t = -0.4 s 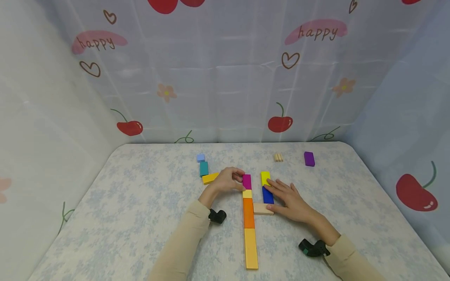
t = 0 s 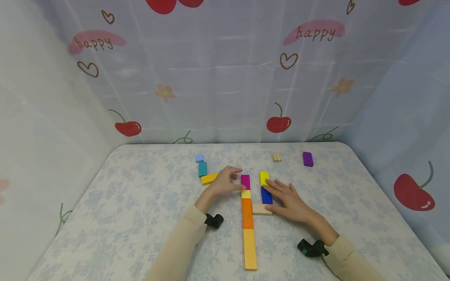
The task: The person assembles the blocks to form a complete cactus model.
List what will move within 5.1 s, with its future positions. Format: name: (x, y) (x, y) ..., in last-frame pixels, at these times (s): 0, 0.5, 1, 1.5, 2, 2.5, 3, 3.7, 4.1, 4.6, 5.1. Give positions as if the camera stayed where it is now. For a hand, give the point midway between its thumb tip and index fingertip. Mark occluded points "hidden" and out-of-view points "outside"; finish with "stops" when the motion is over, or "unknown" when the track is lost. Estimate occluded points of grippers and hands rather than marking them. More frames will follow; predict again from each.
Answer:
purple rectangular block: (308, 159) (308, 159) (308, 159) (308, 159) (308, 159) (308, 159) (308, 159) (306, 159) (305, 160) (291, 149) (256, 151)
left hand: (246, 179) (251, 199) (252, 209) unknown

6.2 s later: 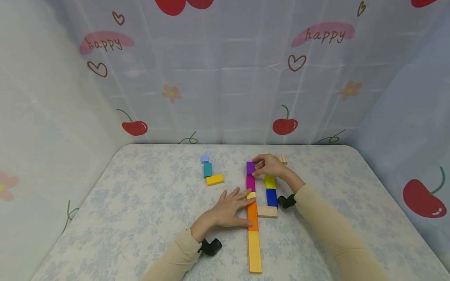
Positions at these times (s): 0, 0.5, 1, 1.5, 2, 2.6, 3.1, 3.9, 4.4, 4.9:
small ridged wooden block: (283, 159) (283, 159) (283, 159) (283, 159) (283, 159) (283, 159) (282, 159) (281, 159) (266, 149) (252, 152)
right hand: (254, 168) (254, 169) (254, 170) (254, 169) (269, 159) (287, 155) (287, 158) (285, 157) (271, 149) (256, 151)

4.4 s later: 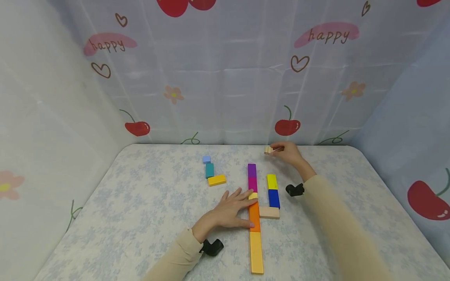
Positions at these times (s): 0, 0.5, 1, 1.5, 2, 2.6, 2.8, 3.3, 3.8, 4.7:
small ridged wooden block: (268, 150) (254, 153) (252, 159) stops
right hand: (273, 149) (258, 152) (255, 157) (256, 160) (256, 160) (264, 157) (268, 160) (275, 180) (276, 194) unknown

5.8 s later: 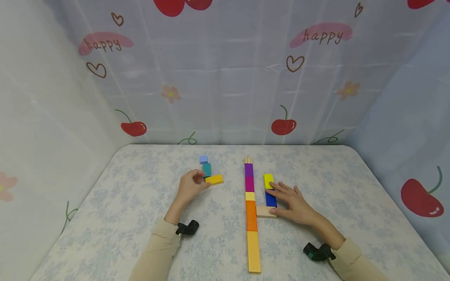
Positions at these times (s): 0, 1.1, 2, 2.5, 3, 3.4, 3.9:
golden yellow rectangular block: (214, 180) (213, 180) (233, 186) (236, 192) stops
left hand: (210, 180) (210, 180) (229, 187) (232, 192) stops

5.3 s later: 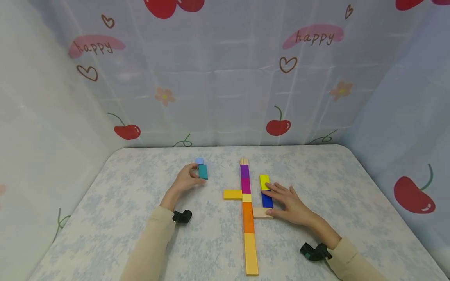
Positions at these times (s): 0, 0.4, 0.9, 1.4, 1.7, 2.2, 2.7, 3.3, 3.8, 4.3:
teal rectangular block: (203, 172) (203, 171) (203, 172) (204, 173) (212, 175) (224, 178) (225, 181) stops
left hand: (203, 172) (203, 172) (203, 172) (204, 173) (212, 174) (224, 178) (225, 180) stops

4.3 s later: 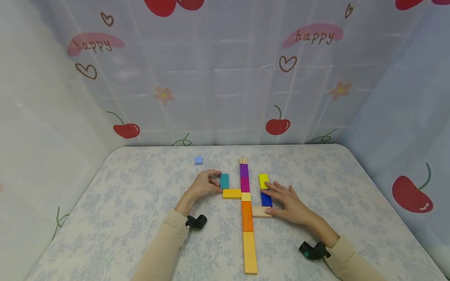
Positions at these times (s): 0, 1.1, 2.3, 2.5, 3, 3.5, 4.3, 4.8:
small light blue block: (198, 161) (198, 161) (199, 160) (200, 161) (216, 162) (224, 167) stops
left hand: (224, 182) (197, 158) (199, 160) (200, 160) (216, 162) (225, 167) stops

